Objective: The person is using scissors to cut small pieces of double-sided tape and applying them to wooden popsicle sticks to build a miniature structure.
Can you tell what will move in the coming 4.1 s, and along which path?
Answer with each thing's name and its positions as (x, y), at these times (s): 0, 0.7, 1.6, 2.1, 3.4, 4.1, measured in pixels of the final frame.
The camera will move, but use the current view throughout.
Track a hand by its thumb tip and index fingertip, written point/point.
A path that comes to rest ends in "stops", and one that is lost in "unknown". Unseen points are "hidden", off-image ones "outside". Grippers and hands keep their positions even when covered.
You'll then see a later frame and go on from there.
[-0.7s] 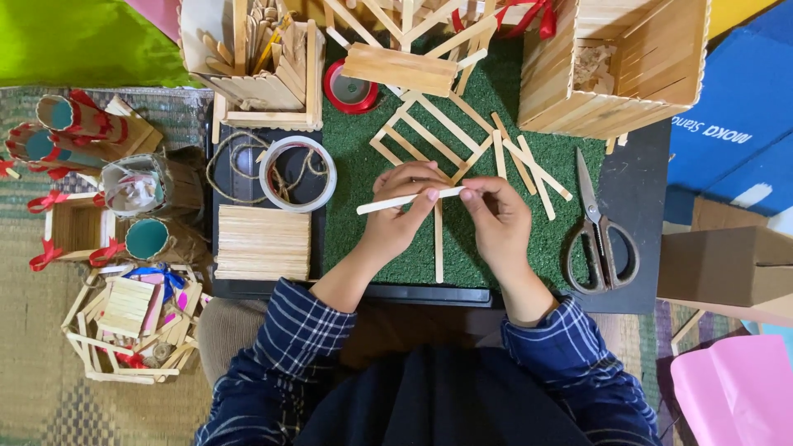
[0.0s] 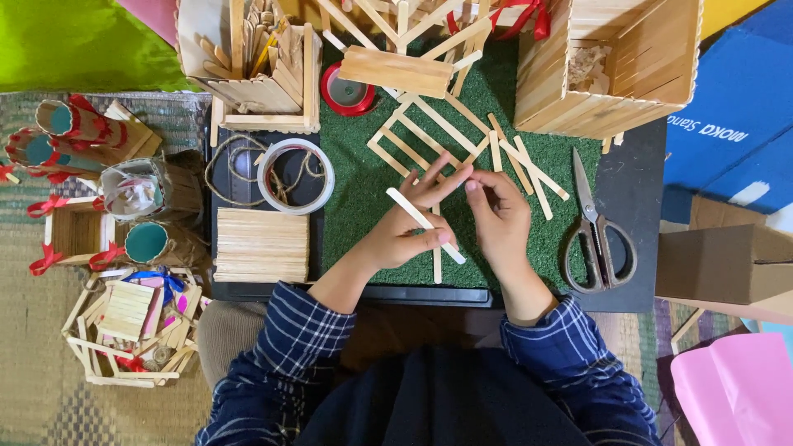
wooden popsicle stick: (426, 225) (434, 227) (436, 226) (462, 200) (407, 210) (408, 210)
small white piece of double-sided tape: hidden hidden (498, 146) (522, 146) (481, 168) (453, 196)
left hand: (455, 235)/(459, 250) (459, 233)/(453, 244) (442, 246)/(442, 260) (383, 161)/(431, 178) (444, 200)/(451, 194) (440, 198)/(447, 205)
right hand: (471, 186)/(466, 178) (468, 190)/(468, 196) (479, 188)/(496, 148) (508, 177)/(528, 151) (462, 200)/(488, 170) (465, 195)/(466, 199)

